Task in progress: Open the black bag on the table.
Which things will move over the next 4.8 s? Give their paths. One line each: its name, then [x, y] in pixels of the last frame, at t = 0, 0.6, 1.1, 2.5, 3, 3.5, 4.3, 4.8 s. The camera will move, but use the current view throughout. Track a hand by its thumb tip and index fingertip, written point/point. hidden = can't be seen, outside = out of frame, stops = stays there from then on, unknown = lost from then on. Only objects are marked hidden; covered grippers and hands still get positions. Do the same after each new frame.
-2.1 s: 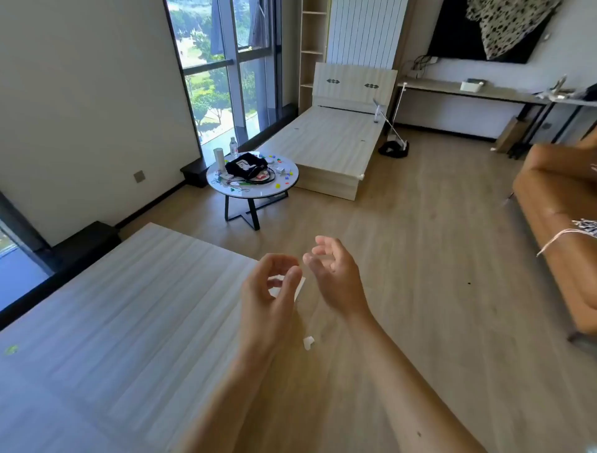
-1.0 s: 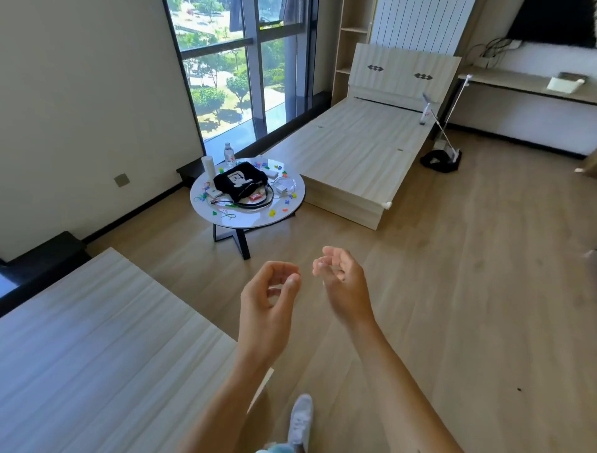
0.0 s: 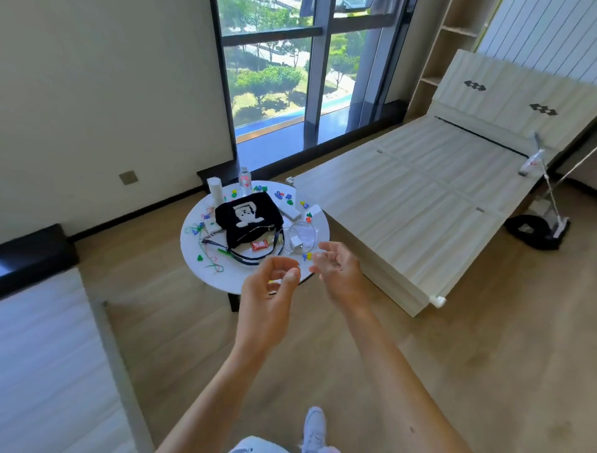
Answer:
left hand: [294, 270]/[300, 268] [282, 179]/[286, 179] [275, 178]/[277, 178] [267, 224]/[266, 226] [255, 227]/[254, 229] [231, 240]/[231, 244] [247, 230]/[248, 224] [247, 231]/[245, 216]
right hand: [312, 253]/[315, 247] [287, 189]/[286, 186] [278, 184]/[276, 183] [270, 224]/[270, 221] [269, 225]/[271, 222] [269, 223]/[273, 221] [266, 215]/[267, 215] [264, 240]/[267, 238]

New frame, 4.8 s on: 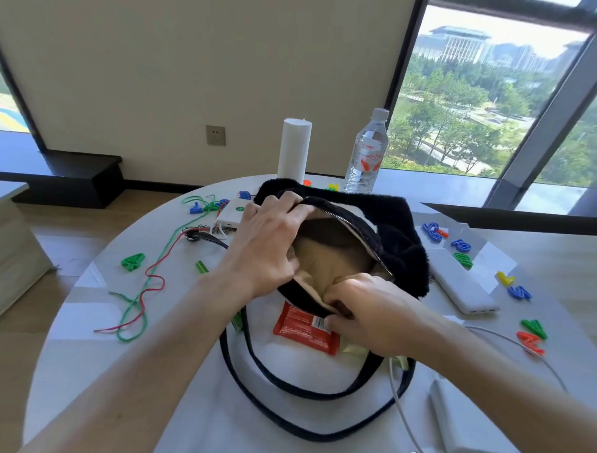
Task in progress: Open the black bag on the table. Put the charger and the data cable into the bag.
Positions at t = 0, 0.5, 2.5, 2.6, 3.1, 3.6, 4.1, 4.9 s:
black plush bag: [340, 243] [337, 243] [362, 236] stops
white charger with cable: [466, 420] [466, 420] [211, 103] [243, 141] [366, 284] [343, 225] [181, 110] [361, 290]
left hand: [293, 254]/[313, 205] [312, 270]/[319, 239] unknown
right hand: [330, 317]/[345, 315] [378, 270]/[381, 268] [423, 246]/[437, 276] [438, 221]/[454, 258] [443, 182]/[436, 213] [351, 244]/[370, 278] [380, 286]/[375, 304] [410, 176]/[398, 191]

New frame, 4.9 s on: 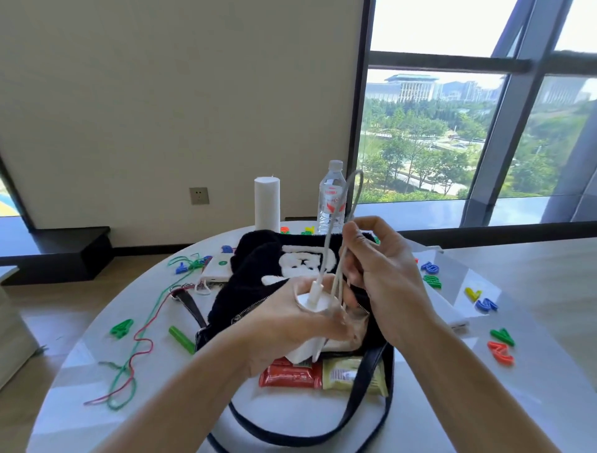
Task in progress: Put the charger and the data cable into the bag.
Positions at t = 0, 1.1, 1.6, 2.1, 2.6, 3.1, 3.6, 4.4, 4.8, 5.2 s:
black plush bag: [285, 276] [285, 276] [285, 276] [285, 276] [285, 276] [285, 276] [285, 276] [294, 286] [299, 269] [282, 264]
white charger with cable: [312, 322] [233, 273] [267, 299] [305, 336] [307, 323] [305, 312] [322, 284] [315, 302] [282, 268] [285, 274]
left hand: [354, 334]/[354, 316] [262, 248]/[253, 232] [300, 273]/[306, 265] [348, 337]/[363, 314] [343, 312]/[347, 304] [338, 310]/[346, 289] [335, 322]/[345, 252] [268, 277]/[277, 254] [263, 271]/[279, 242] [260, 266]/[292, 228]
right hand: [346, 222]/[342, 234] [354, 261]/[350, 271] [366, 243]/[367, 233] [353, 243]/[348, 239] [352, 232]/[367, 235] [339, 231]/[320, 246] [314, 251]/[301, 245] [309, 285]/[291, 259] [286, 272]/[280, 251] unknown

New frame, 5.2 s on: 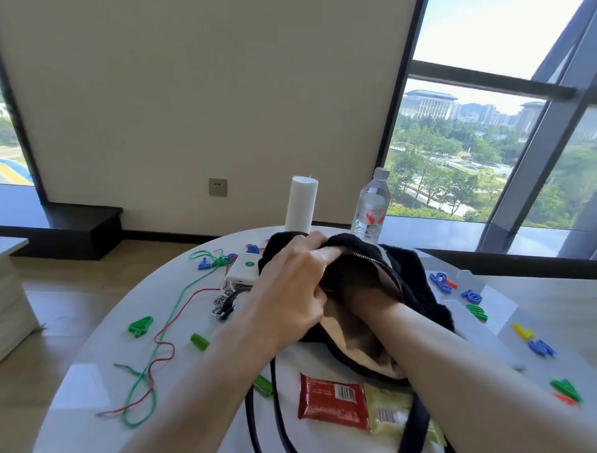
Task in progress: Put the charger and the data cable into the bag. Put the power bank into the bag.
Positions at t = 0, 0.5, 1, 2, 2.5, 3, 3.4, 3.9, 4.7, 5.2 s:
black plush bag: [359, 285] [374, 298] [379, 314] [361, 301] [357, 299] [348, 299] [354, 309] [325, 324] [325, 324] [350, 319]
white charger with cable: [335, 290] [346, 303] [361, 322] [361, 322] hidden hidden hidden hidden hidden hidden
long white power bank: [485, 341] [485, 341] [479, 338] [365, 338] [351, 325] [341, 315] [333, 308] stops
white power bank with cord loop: [243, 270] [243, 270] [243, 270] [243, 270] [243, 270] [243, 270] [243, 270] [237, 262] [243, 242] [396, 274]
left hand: [311, 278]/[351, 240] [312, 297]/[343, 262] [306, 308]/[337, 276] [308, 297]/[338, 259] [311, 294]/[342, 254] [302, 301]/[334, 266] [300, 322]/[319, 290] [247, 281]/[252, 274] [209, 278]/[207, 267] [316, 319]/[324, 313]

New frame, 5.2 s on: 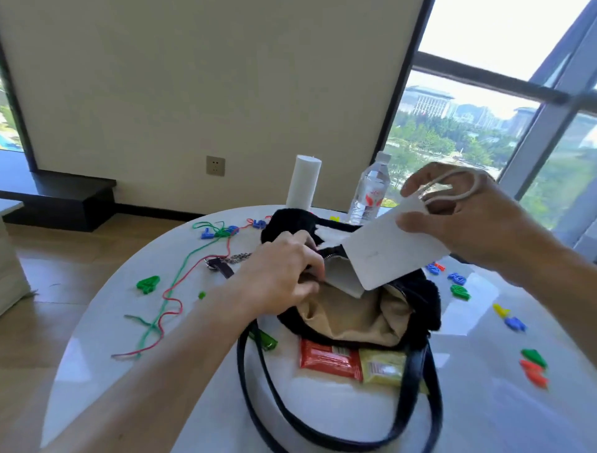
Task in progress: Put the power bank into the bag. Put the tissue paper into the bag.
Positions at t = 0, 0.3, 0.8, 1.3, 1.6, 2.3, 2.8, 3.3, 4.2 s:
black plush bag: [350, 285] [344, 268] [355, 267] [349, 265] [354, 269] [327, 250] [371, 295] [371, 295] [367, 291]
white power bank with cord loop: [396, 243] [346, 296] [323, 285] [327, 272] [342, 277] stops
white tissue roll: [303, 182] [303, 182] [303, 182] [303, 182] [303, 182] [300, 178] [348, 170] [352, 232] [413, 228]
left hand: [320, 283]/[326, 278] [304, 275]/[315, 263] [302, 272]/[323, 259] [299, 278]/[320, 263] [323, 275]/[316, 275] [301, 216]/[292, 221] [323, 155]/[336, 185] [368, 195]/[366, 200] [340, 230]/[355, 224]
right hand: [393, 214]/[401, 196] [363, 296]/[372, 289] [328, 274]/[317, 261] [336, 310]/[335, 307] [327, 183]/[338, 173] [292, 163]/[310, 153] [370, 165]/[446, 120] [388, 227]/[396, 238] [405, 235]/[426, 214]

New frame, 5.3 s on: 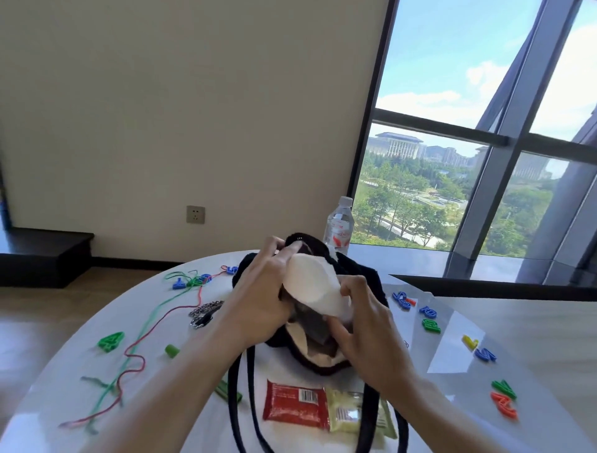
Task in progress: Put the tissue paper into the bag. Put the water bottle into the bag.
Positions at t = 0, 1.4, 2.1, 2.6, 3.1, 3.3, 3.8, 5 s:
black plush bag: [312, 304] [298, 306] [302, 290] [303, 292] [313, 308] [309, 315] [298, 295] [299, 296]
clear water bottle: [339, 227] [339, 227] [335, 231] [337, 220] [375, 172] [371, 243] [326, 333] [297, 279]
left hand: [291, 294]/[305, 237] [275, 308]/[299, 276] [292, 300]/[285, 291] [288, 304]/[271, 285] [283, 311]/[294, 295] [279, 314]/[297, 275] [273, 277]/[296, 277] [262, 270]/[265, 270]
right hand: [327, 317]/[338, 295] [307, 278]/[319, 283] [323, 230]/[355, 220] [327, 220]/[352, 206] [355, 179]/[407, 138] [353, 258]/[408, 205] [314, 355]/[340, 296] [320, 280]/[304, 252]

